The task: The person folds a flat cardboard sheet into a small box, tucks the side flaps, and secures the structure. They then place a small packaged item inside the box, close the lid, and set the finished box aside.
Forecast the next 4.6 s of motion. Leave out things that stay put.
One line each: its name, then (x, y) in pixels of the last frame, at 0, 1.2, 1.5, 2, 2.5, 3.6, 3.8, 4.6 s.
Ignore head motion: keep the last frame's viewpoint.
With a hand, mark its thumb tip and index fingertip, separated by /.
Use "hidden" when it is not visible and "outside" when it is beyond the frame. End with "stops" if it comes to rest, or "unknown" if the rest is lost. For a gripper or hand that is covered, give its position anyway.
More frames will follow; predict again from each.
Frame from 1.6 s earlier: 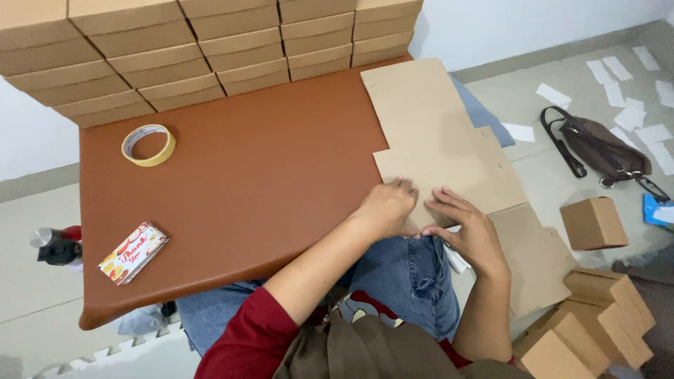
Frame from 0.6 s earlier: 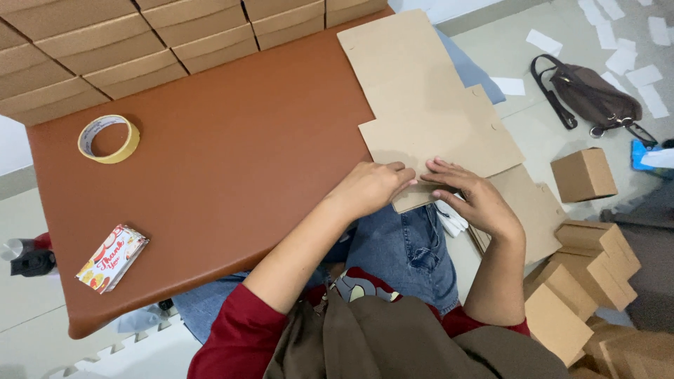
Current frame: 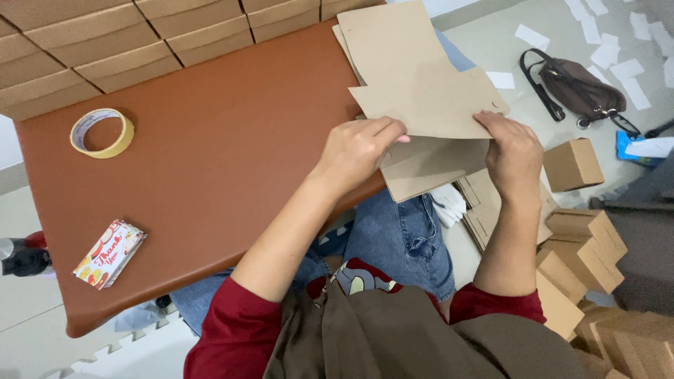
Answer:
die-cut cardboard box sheet: (416, 84) (228, 160) (223, 157) (218, 153) (221, 154) (240, 168) (244, 170) (253, 176)
left hand: (403, 134)/(400, 133) (198, 232)/(181, 237) (196, 231)/(165, 216) (170, 233)/(175, 221) (237, 247)/(197, 203) (245, 211)/(199, 172) (272, 215)/(231, 183) (204, 171)/(157, 152)
right hand: (496, 130)/(477, 117) (314, 181)/(314, 150) (308, 181)/(292, 172) (194, 288)/(187, 246) (265, 221)/(256, 181) (308, 194)/(305, 164) (307, 196)/(309, 160) (293, 216)/(289, 195)

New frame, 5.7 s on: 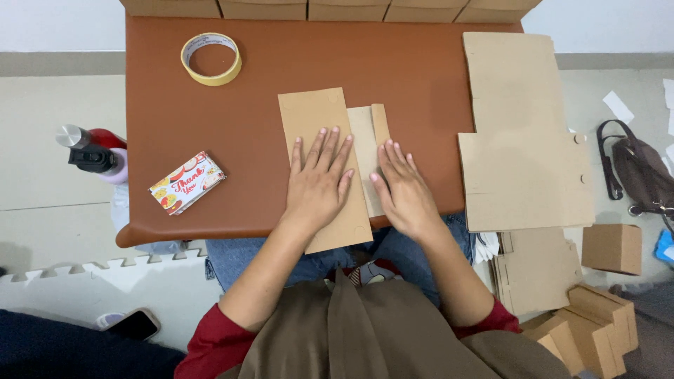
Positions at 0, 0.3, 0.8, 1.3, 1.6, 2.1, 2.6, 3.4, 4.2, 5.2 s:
die-cut cardboard box sheet: (337, 166) (342, 168) (340, 169) (370, 158) (368, 157) (330, 166) (318, 163) (319, 163) (334, 87) (336, 106)
left hand: (352, 172)/(352, 139) (354, 171)/(352, 139) (375, 198)/(372, 184) (369, 191)/(355, 177) (316, 201)/(321, 169) (325, 223)/(319, 154) (317, 223)/(322, 169) (325, 203)/(326, 168) (339, 169)/(330, 121) (392, 243)/(401, 232)
right hand: (371, 176)/(379, 150) (363, 122)/(372, 104) (387, 217)/(399, 197) (427, 174)/(426, 167) (469, 152)/(469, 145) (327, 202)/(319, 176) (355, 192)/(357, 165) (376, 200)/(371, 183) (378, 58)/(396, 29) (403, 194)/(397, 190)

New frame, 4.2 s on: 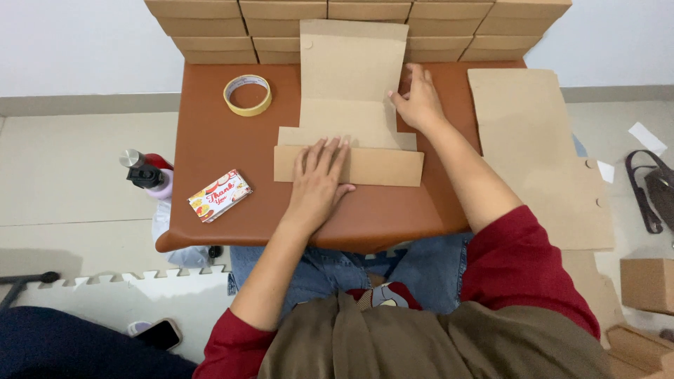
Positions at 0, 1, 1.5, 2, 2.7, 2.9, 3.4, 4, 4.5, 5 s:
die-cut cardboard box sheet: (351, 116) (351, 130) stops
left hand: (353, 186)/(345, 143) (390, 238)/(398, 228) (474, 352)/(495, 335) (458, 361)/(486, 349) (376, 208)/(382, 191) (372, 210)/(378, 190) (371, 208)/(375, 180) (372, 209)/(374, 178) (369, 207)/(374, 178) (371, 207)/(371, 183)
right hand: (391, 91)/(407, 67) (412, 210)/(407, 206) (411, 207)/(406, 204) (410, 208)/(405, 207) (414, 210)/(406, 203) (424, 210)/(419, 202) (408, 217)/(431, 195) (409, 212)/(431, 182) (368, 222)/(372, 191) (393, 187)/(414, 155)

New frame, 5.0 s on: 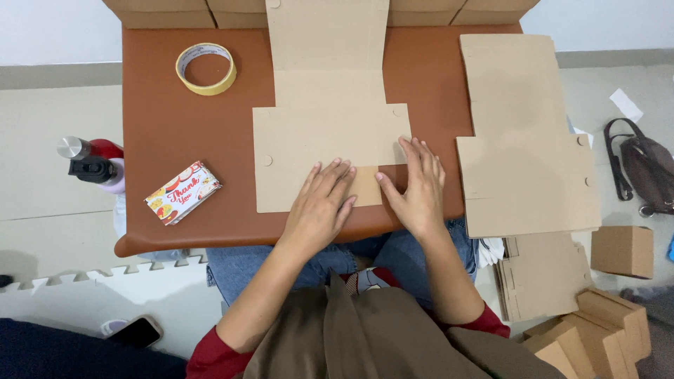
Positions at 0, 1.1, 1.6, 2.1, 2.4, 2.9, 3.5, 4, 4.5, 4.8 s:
die-cut cardboard box sheet: (331, 114) (318, 111) (330, 109) (327, 106) (326, 103) (337, 114) (340, 112) (350, 109) stops
left hand: (355, 199)/(354, 172) (341, 203)/(313, 163) (318, 225)/(290, 189) (311, 207)/(319, 192) (320, 198)/(320, 179) (340, 210)/(342, 191) (323, 218)/(308, 205) (349, 207)/(334, 167) (339, 157)/(327, 123) (345, 153)/(337, 122)
right hand: (378, 175)/(400, 138) (338, 179)/(340, 140) (348, 189)/(351, 153) (330, 203)/(333, 160) (331, 202)/(329, 163) (351, 223)/(351, 176) (344, 223)/(350, 174) (343, 223)/(356, 171) (340, 223)/(349, 173) (332, 242)/(343, 183)

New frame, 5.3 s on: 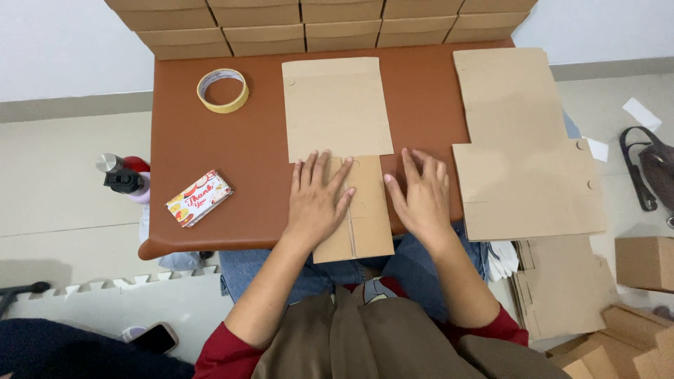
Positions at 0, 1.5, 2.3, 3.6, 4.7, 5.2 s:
left hand: (354, 190)/(351, 161) (352, 190)/(349, 161) (353, 190)/(350, 162) (321, 182)/(328, 150) (301, 159)/(311, 118) (304, 147)/(298, 105)
right hand: (387, 179)/(403, 153) (377, 143)/(364, 125) (363, 131)/(380, 82) (363, 89)/(367, 60) (357, 89)/(358, 60) (358, 89)/(359, 60)

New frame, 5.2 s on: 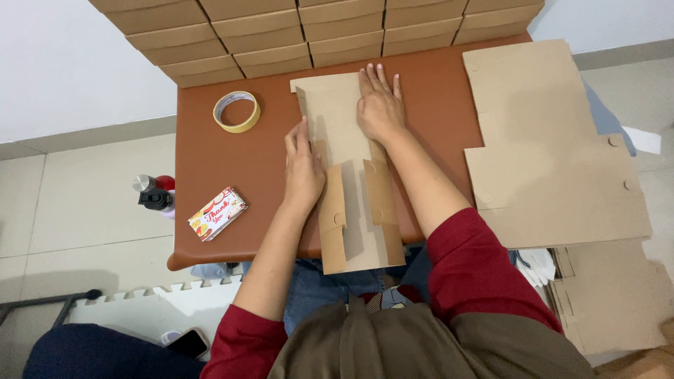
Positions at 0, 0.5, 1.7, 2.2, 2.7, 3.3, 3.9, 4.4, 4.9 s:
die-cut cardboard box sheet: (350, 168) (352, 168) (353, 167) (360, 166) (289, 156) (295, 185) (294, 187) (286, 187) (285, 187)
left hand: (312, 159)/(304, 120) (324, 110)/(318, 95) (305, 99)/(309, 60) (308, 97)/(304, 80) (177, 139)/(175, 136) (254, 215)/(248, 183) (351, 226)/(350, 227) (365, 223)/(359, 232) (366, 222)/(358, 236)
right hand: (364, 99)/(363, 70) (364, 99)/(363, 69) (366, 100)/(365, 69) (381, 69)/(372, 59) (379, 68)/(368, 67) (405, 217)/(413, 190) (412, 197)/(416, 196) (373, 209)/(369, 210) (371, 207)/(374, 212)

